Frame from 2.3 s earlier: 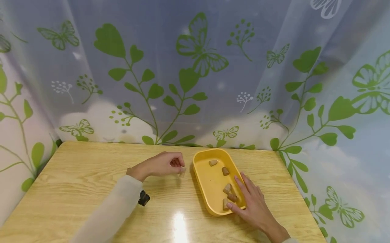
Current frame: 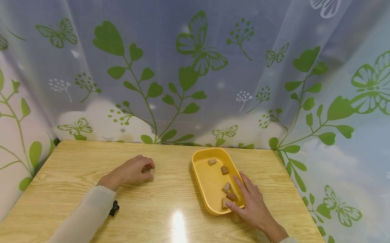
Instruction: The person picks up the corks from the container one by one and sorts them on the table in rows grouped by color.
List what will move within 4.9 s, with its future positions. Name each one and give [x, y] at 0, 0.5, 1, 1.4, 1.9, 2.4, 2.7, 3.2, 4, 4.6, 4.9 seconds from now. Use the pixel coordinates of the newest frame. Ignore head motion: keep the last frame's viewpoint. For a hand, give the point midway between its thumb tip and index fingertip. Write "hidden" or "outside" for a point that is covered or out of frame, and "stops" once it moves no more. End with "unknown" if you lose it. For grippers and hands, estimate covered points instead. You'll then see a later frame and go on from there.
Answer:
left hand: [157, 171] [153, 170] [152, 170] [153, 169] [154, 169] [154, 167] [158, 166] [167, 165] [185, 169] [202, 173] [212, 177]

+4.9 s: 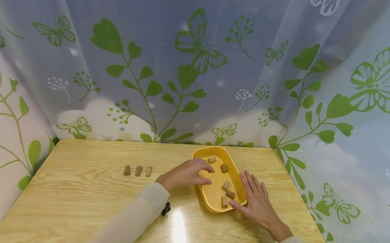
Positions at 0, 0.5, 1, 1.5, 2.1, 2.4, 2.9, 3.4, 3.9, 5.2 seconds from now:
pale beige cork: [225, 186] [225, 186] [227, 185] [227, 184] [226, 184] [225, 182] [215, 177] [199, 169] [180, 166] [160, 170]
left hand: [212, 175] [222, 178] [228, 180] [227, 181] [227, 181] [226, 180] [217, 174] [202, 167] [183, 164] [164, 168]

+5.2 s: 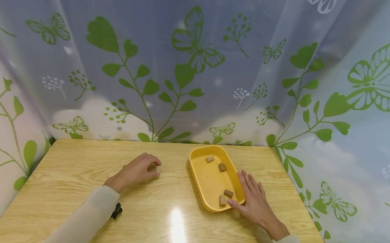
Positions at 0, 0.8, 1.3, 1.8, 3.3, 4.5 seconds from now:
left hand: [162, 168] [161, 169] [161, 168] [161, 168] [181, 166] [213, 180]

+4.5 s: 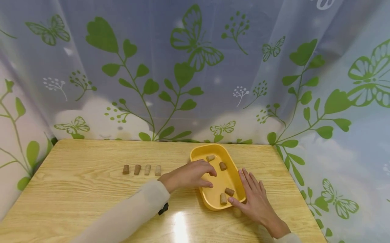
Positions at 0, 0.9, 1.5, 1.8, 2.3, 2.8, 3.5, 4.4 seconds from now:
light tan cork: [224, 198] [224, 198] [225, 198] [225, 198] [226, 197] [219, 186] [192, 176] [146, 182]
left hand: [213, 179] [220, 190] [222, 196] [222, 195] [225, 195] [218, 183] [194, 174] [151, 179]

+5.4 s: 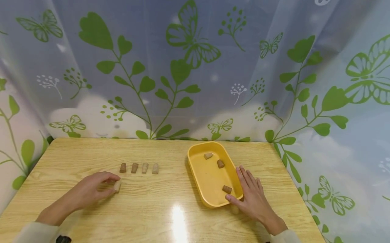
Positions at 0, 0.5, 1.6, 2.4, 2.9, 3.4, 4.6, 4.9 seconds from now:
left hand: [124, 182] [124, 184] [125, 183] [125, 183] [126, 182] [133, 177] [191, 175] [202, 175]

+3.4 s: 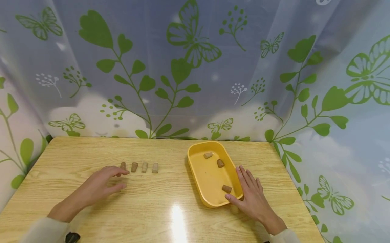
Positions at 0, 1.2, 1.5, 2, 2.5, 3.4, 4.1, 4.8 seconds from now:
left hand: [133, 176] [191, 174] [202, 175] [215, 175] [224, 182] [228, 184] [227, 185] [225, 183]

